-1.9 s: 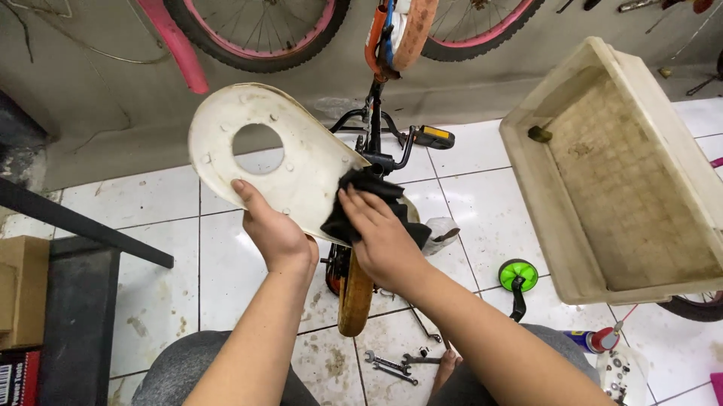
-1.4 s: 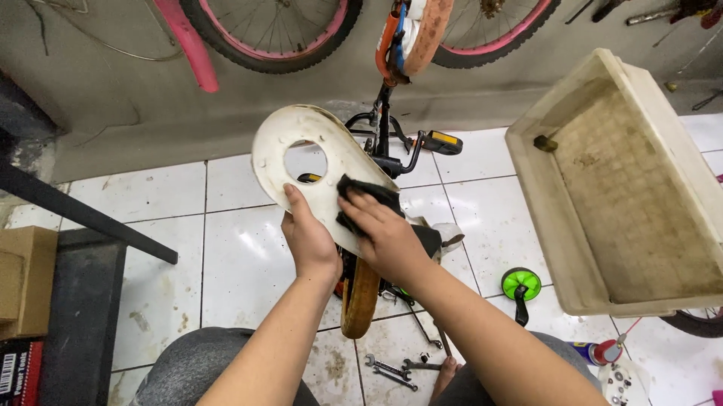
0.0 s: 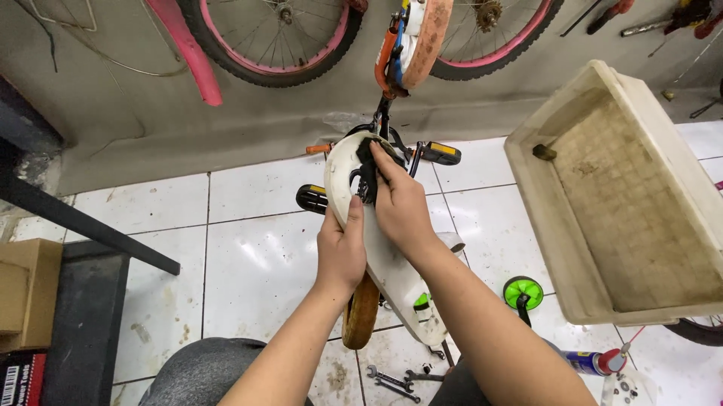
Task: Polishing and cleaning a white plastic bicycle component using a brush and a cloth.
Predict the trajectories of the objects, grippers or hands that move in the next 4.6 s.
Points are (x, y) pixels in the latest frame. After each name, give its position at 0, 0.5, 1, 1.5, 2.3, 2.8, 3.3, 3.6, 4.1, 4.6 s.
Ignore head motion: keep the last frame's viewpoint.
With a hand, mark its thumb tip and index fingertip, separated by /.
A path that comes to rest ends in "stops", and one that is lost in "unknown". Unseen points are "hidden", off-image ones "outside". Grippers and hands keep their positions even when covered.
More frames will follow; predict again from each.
white plastic chain guard: (384, 237) (389, 255) (368, 221) (358, 206) (279, 164) (302, 169) (353, 205) (367, 273) (367, 271) (376, 273)
black cloth: (375, 167) (371, 168) (377, 213) (371, 215) (425, 196) (431, 207) (481, 173) (449, 180) (484, 157) (394, 196)
left hand: (357, 198)/(351, 191) (354, 202)/(360, 195) (288, 193)/(313, 181) (299, 176)/(304, 172) (198, 183)/(223, 163) (224, 186)/(240, 170) (210, 146)/(209, 142) (349, 268)/(343, 224) (364, 255)/(346, 224) (371, 248)/(349, 230)
right hand: (386, 177)/(371, 143) (370, 182)/(343, 158) (357, 231)/(309, 198) (351, 245)/(320, 213) (439, 184)/(426, 165) (429, 182)/(440, 156) (465, 167)/(468, 149) (430, 188)/(433, 168) (494, 148)/(501, 148) (384, 231)/(394, 185)

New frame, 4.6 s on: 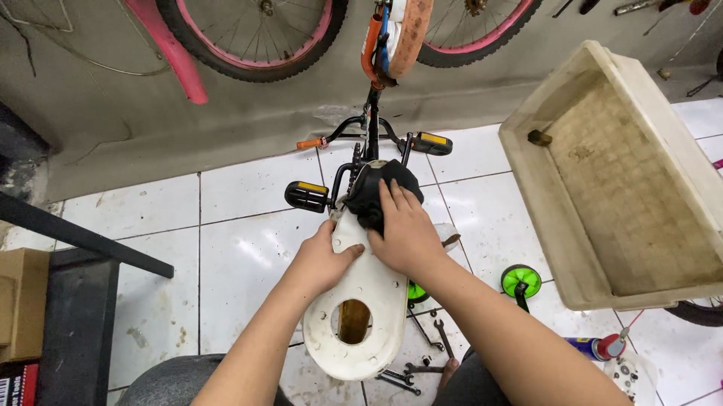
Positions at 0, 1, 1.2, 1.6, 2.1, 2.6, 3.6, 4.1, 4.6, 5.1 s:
black cloth: (382, 194) (380, 187) (389, 191) (390, 217) (387, 220) (384, 217) (373, 217) (373, 227) (378, 191) (384, 207)
right hand: (373, 230)/(382, 183) (370, 205)/(378, 181) (360, 219)/(362, 193) (366, 245)/(354, 224) (358, 235)/(346, 226) (358, 237)/(347, 229) (369, 197)/(369, 189) (371, 225)/(379, 224) (367, 203)/(365, 179) (395, 198)/(393, 189)

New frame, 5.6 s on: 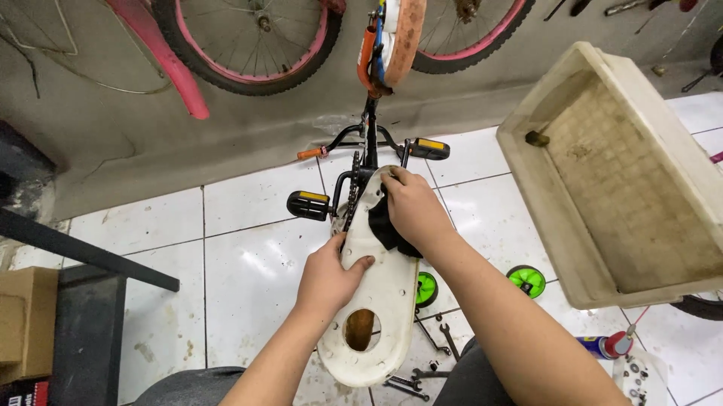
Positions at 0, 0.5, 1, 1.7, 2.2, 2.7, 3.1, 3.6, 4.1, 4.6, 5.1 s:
white plastic chain guard: (374, 275) (372, 280) (370, 274) (377, 266) (381, 276) (368, 280) (363, 286) stops
black cloth: (389, 222) (386, 232) (386, 257) (399, 204) (404, 204) (404, 211) (409, 218) (410, 215) (406, 211) stops
left hand: (370, 260)/(344, 238) (365, 264)/(341, 240) (356, 259)/(336, 235) (365, 257)/(342, 230) (372, 264)/(351, 232) (361, 270)/(341, 234) (362, 275)/(349, 238) (361, 265)/(343, 233) stops
right hand: (392, 189)/(381, 174) (400, 213)/(403, 216) (388, 236)/(385, 218) (408, 182)/(416, 152) (409, 169)/(415, 161) (408, 177)/(413, 170) (408, 190)/(401, 181) (421, 185)/(403, 162) (416, 182)/(402, 155) (413, 184)/(404, 169) (400, 178)/(403, 167)

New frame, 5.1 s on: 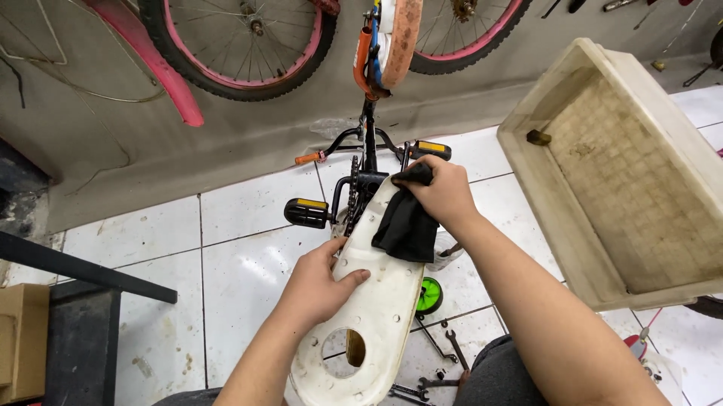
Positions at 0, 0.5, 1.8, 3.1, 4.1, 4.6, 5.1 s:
white plastic chain guard: (365, 293) (362, 293) (372, 274) (385, 240) (348, 217) (391, 219) (369, 214)
black cloth: (407, 220) (405, 221) (399, 213) (403, 209) (373, 231) (406, 201) (392, 216)
left hand: (362, 276)/(343, 243) (358, 276)/(337, 244) (365, 262)/(343, 232) (370, 260)/(347, 222) (325, 227)/(297, 207) (378, 242)/(355, 206) (351, 228)/(322, 196)
right hand: (404, 182)/(407, 171) (413, 188)/(407, 167) (418, 182)/(419, 171) (411, 164)/(411, 182) (376, 213)/(380, 191) (407, 143)/(415, 176) (406, 196)/(400, 185)

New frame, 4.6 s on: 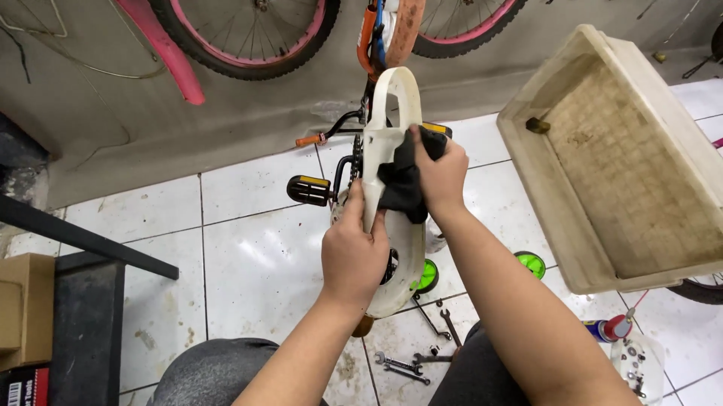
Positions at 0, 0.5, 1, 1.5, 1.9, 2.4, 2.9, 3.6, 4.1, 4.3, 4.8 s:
white plastic chain guard: (392, 194) (371, 189) (383, 183) (376, 171) (373, 171) (360, 174) (378, 178) (376, 192) (372, 190) (375, 187) (368, 182)
black cloth: (407, 178) (392, 194) (400, 187) (398, 189) (421, 169) (497, 128) (416, 154) (398, 181) (387, 184) (391, 166) (395, 173)
left hand: (379, 215)/(357, 181) (353, 201)/(325, 171) (366, 203)/(340, 171) (359, 201)/(334, 170) (361, 190)/(327, 166) (346, 187)/(311, 168) (365, 192)/(332, 169) (362, 194)/(330, 175) (355, 197)/(324, 175) (361, 197)/(329, 174) (349, 185)/(321, 171)
right hand: (409, 121)/(416, 154) (406, 175)/(401, 163) (405, 142)/(407, 165) (400, 151)/(405, 162) (457, 122)/(444, 144) (565, 105)/(524, 90) (407, 159)/(419, 134) (393, 190)/(395, 165) (374, 193)/(386, 165) (391, 162)/(392, 155) (404, 166)/(400, 150)

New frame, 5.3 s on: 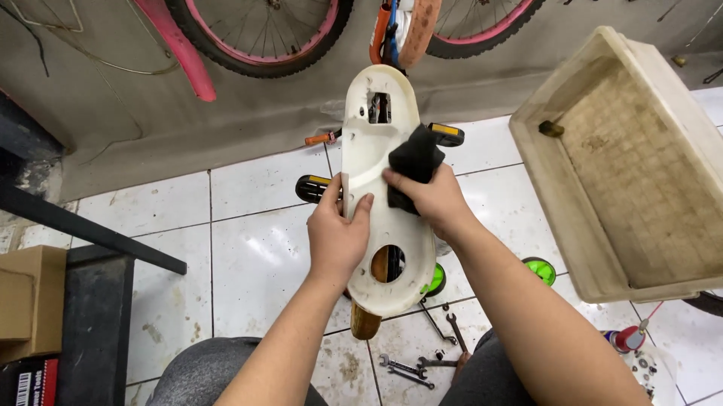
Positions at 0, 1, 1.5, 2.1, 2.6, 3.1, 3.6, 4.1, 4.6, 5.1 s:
white plastic chain guard: (385, 192) (374, 200) (362, 184) (322, 165) (300, 150) (308, 139) (287, 140) (327, 119) (327, 105) (305, 106)
black cloth: (413, 165) (434, 143) (400, 165) (394, 193) (382, 211) (389, 195) (430, 158) (358, 214) (358, 206) (342, 230)
left hand: (370, 196)/(338, 177) (357, 200)/(326, 189) (343, 193)/(314, 180) (313, 178)/(286, 174) (287, 168)/(257, 166) (304, 171)/(312, 163) (296, 177)/(312, 179) (314, 182)/(338, 182) (309, 175)/(328, 183) (280, 180)/(294, 201)
right hand: (375, 177)/(396, 163) (434, 128)/(431, 126) (405, 190)/(401, 160) (405, 189)/(399, 201) (384, 234)/(378, 206) (382, 209)/(388, 191) (426, 188)/(419, 178) (377, 255)/(358, 244) (406, 212)/(399, 199) (371, 249)/(372, 233)

